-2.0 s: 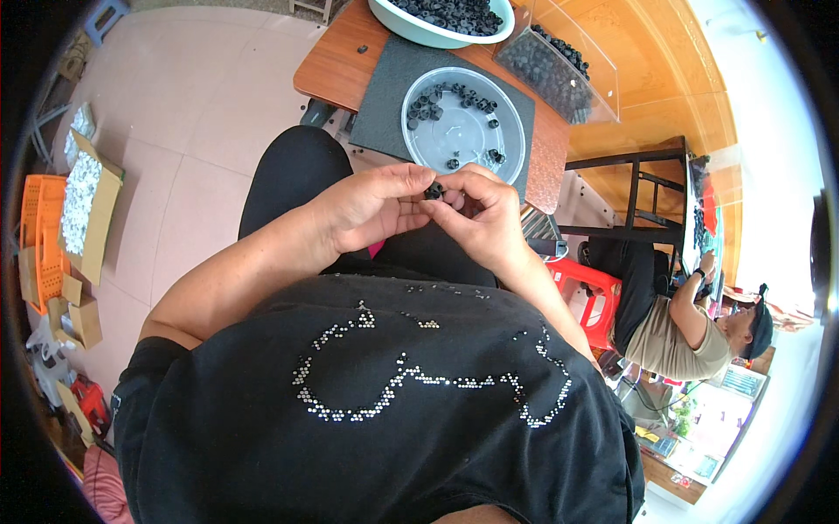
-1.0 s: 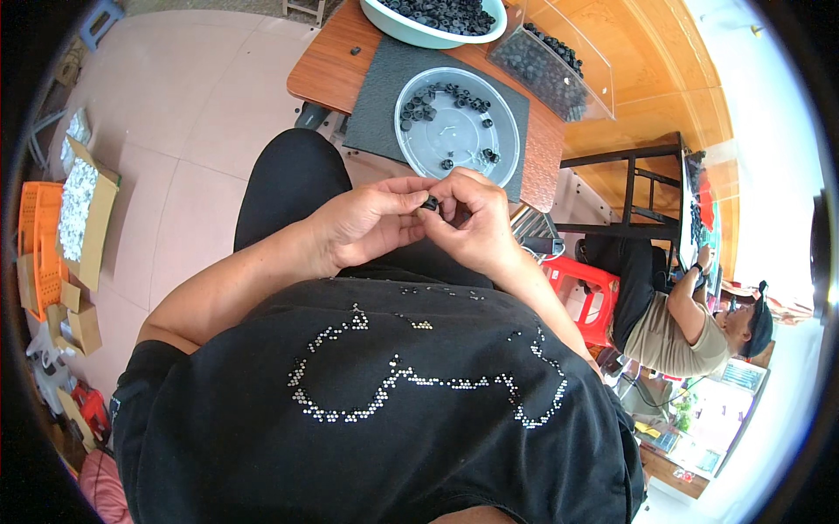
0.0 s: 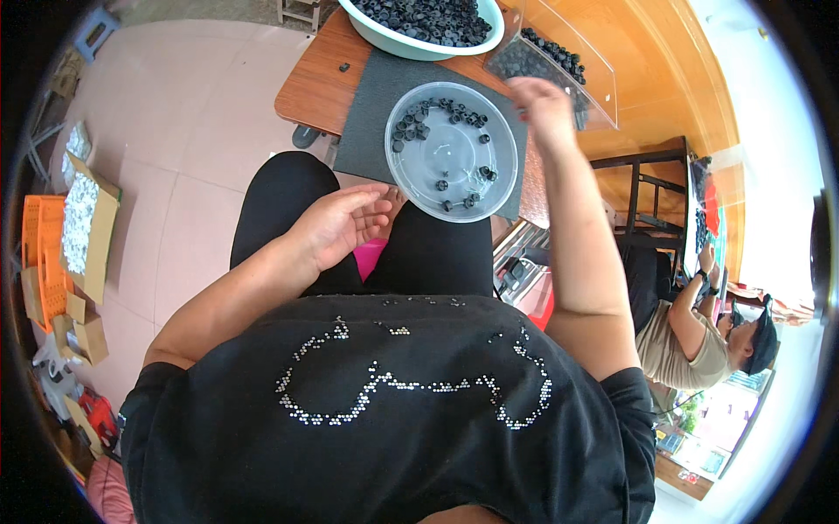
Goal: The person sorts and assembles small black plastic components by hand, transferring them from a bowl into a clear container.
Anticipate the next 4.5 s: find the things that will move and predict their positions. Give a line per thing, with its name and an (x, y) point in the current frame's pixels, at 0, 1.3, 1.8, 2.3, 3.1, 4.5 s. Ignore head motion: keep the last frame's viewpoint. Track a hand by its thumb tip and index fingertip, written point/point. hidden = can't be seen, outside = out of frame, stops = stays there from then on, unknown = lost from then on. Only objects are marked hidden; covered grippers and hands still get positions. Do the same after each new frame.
left hand: (379, 188)/(393, 186) (393, 201)/(398, 206) (386, 201)/(392, 201) (385, 189)/(398, 196) (413, 222)/(424, 211) (398, 219)/(410, 211)
right hand: (517, 84)/(515, 85) (493, 173)/(491, 171) (471, 198)/(471, 196) (445, 196)/(441, 190) (429, 220)/(428, 217) (419, 218)/(419, 208)

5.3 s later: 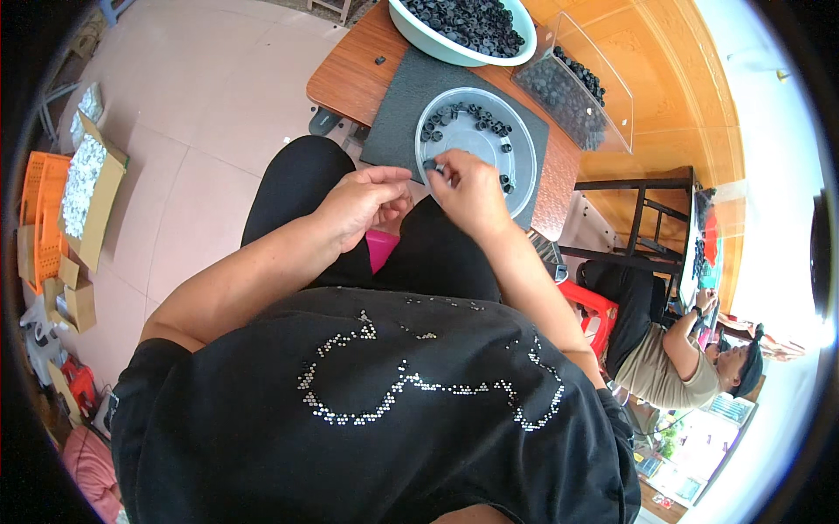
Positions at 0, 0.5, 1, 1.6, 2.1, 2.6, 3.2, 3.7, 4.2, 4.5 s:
small black plastic cap: hidden hidden (416, 203) (425, 204) (429, 208) (433, 210) (435, 209) stops
small black plastic insert: (430, 165) (440, 182) (450, 202) (449, 205) (438, 211) stops
left hand: (405, 182)/(414, 178) (412, 189)/(421, 185) (415, 194)/(425, 188) (420, 195)/(435, 191) (421, 197)/(438, 193) (425, 201)/(439, 196) (424, 201)/(440, 197) (428, 198)/(447, 198) (432, 200)/(452, 203) (435, 202)/(453, 202)
right hand: (436, 172)/(442, 160) (437, 204)/(437, 193) (467, 194)/(461, 186) (451, 209)/(452, 195) (443, 215)/(444, 200) (434, 217)/(447, 204) (442, 221)/(449, 210) (442, 224)/(449, 195) (441, 223)/(441, 203) (439, 220)/(440, 207)

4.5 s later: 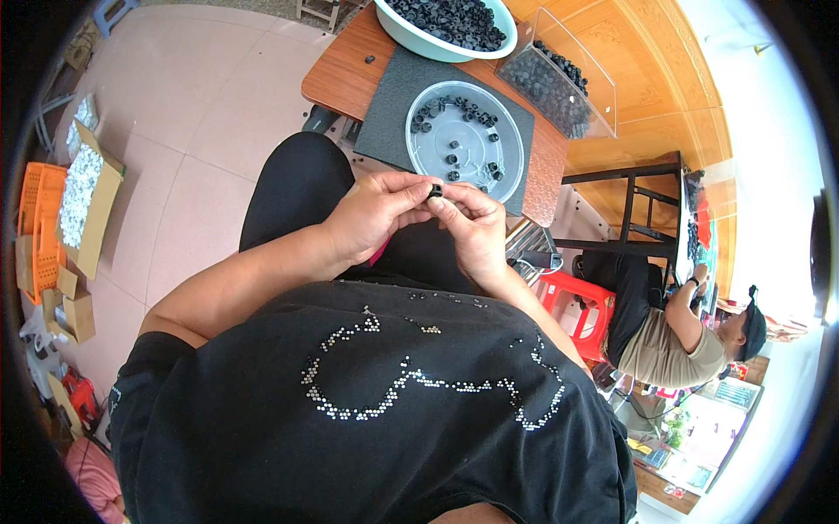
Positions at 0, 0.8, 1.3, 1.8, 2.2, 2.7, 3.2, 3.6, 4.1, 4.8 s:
left hand: (429, 181)/(446, 182) (429, 214)/(450, 183) (430, 212)/(450, 185) (442, 206)/(453, 191) (444, 207)/(457, 193) (445, 208)/(457, 191) (442, 209)/(452, 193) (438, 208)/(444, 192) (431, 216)/(447, 195) (428, 202)/(443, 160)
right hand: (434, 201)/(434, 189) (434, 199)/(440, 193) (432, 203)/(445, 183) (436, 211)/(444, 178) (440, 214)/(448, 183) (444, 211)/(449, 180) (446, 210)/(449, 178) (441, 210)/(445, 183) (437, 207)/(442, 187) (444, 194)/(450, 174)

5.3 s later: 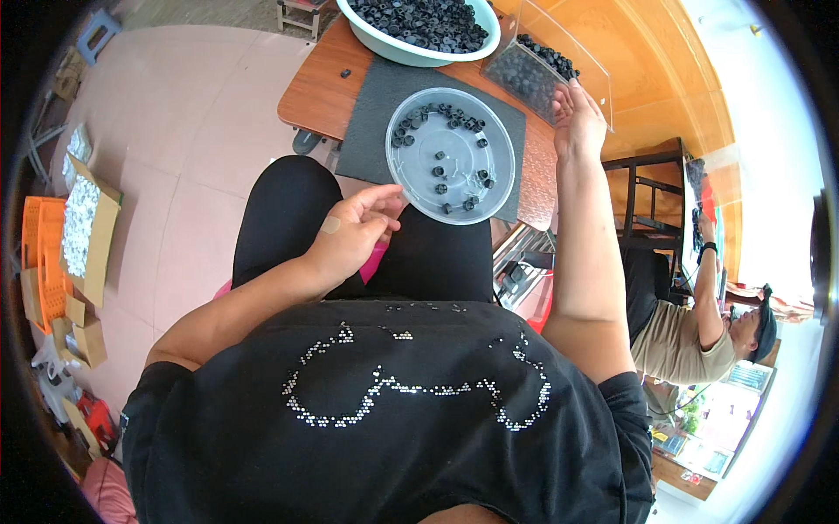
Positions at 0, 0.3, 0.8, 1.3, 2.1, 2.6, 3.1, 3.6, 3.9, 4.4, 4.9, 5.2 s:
small black plastic cap: hidden (455, 121) hidden hidden (387, 207) (381, 204) (376, 201) (373, 199) (376, 201) (375, 218) (400, 217) (397, 213)
small black plastic insert: hidden hidden hidden hidden hidden hidden hidden hidden hidden (486, 186) (436, 225) hidden
left hand: (391, 217)/(406, 189) (383, 214)/(399, 193) (385, 207)/(399, 197) (395, 207)/(410, 206) (383, 201)/(390, 195) unknown
right hand: (567, 85)/(565, 82) (461, 125)/(465, 114) (448, 142)/(452, 137) (407, 226)/(410, 216) (426, 164)/(429, 162) (433, 168)/(435, 168) (500, 167)/(498, 162) (499, 190)/(493, 182) (486, 200)/(485, 194) (471, 186)/(473, 176) (409, 221)/(411, 209) (431, 204)/(425, 198)

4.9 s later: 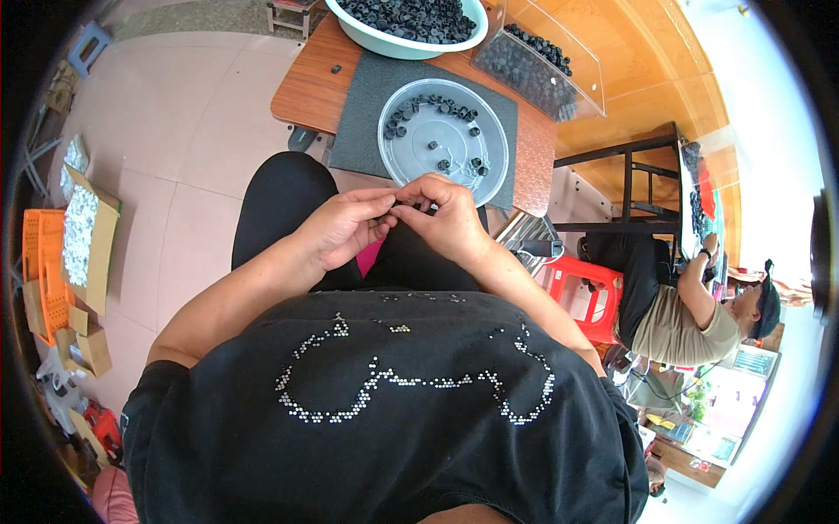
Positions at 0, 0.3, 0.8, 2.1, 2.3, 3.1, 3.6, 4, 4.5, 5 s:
small black plastic insert: (430, 210) hidden hidden hidden hidden (416, 203) stops
right hand: (403, 207)/(404, 196) (423, 190)/(417, 184) (415, 196)/(407, 192) (410, 203)/(407, 190) (411, 203)/(411, 196) (420, 207)/(422, 194) (409, 209)/(412, 199) (414, 207)/(419, 196) (417, 208)/(423, 196) (411, 213)/(417, 190)

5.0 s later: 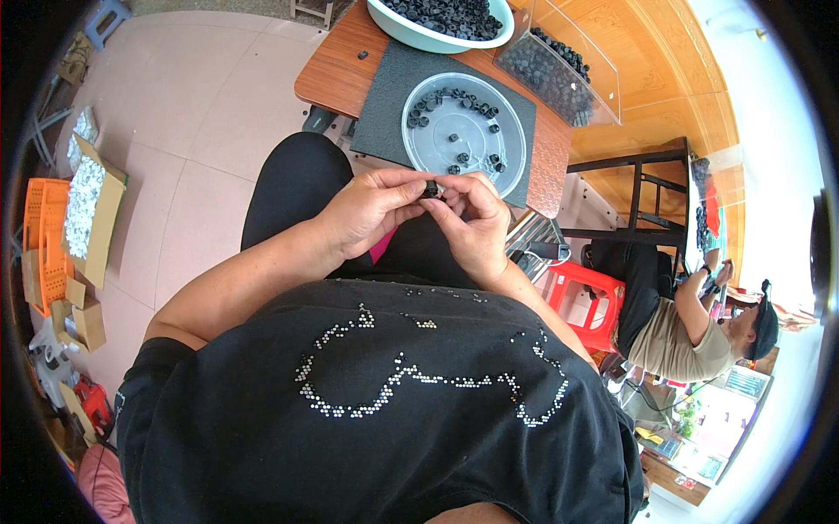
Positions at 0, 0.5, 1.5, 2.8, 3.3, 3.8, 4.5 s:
left hand: (420, 176)/(440, 176) (422, 177)/(438, 184) (437, 199)/(443, 185) (433, 204)/(439, 184) (426, 207)/(439, 185) (418, 187)/(439, 154) (394, 175)/(409, 160)
right hand: (432, 200)/(440, 178) (432, 204)/(438, 181) (449, 198)/(449, 173) (436, 209)/(446, 178) (435, 204)/(442, 178) (441, 195)/(452, 174) (535, 95)/(533, 94)

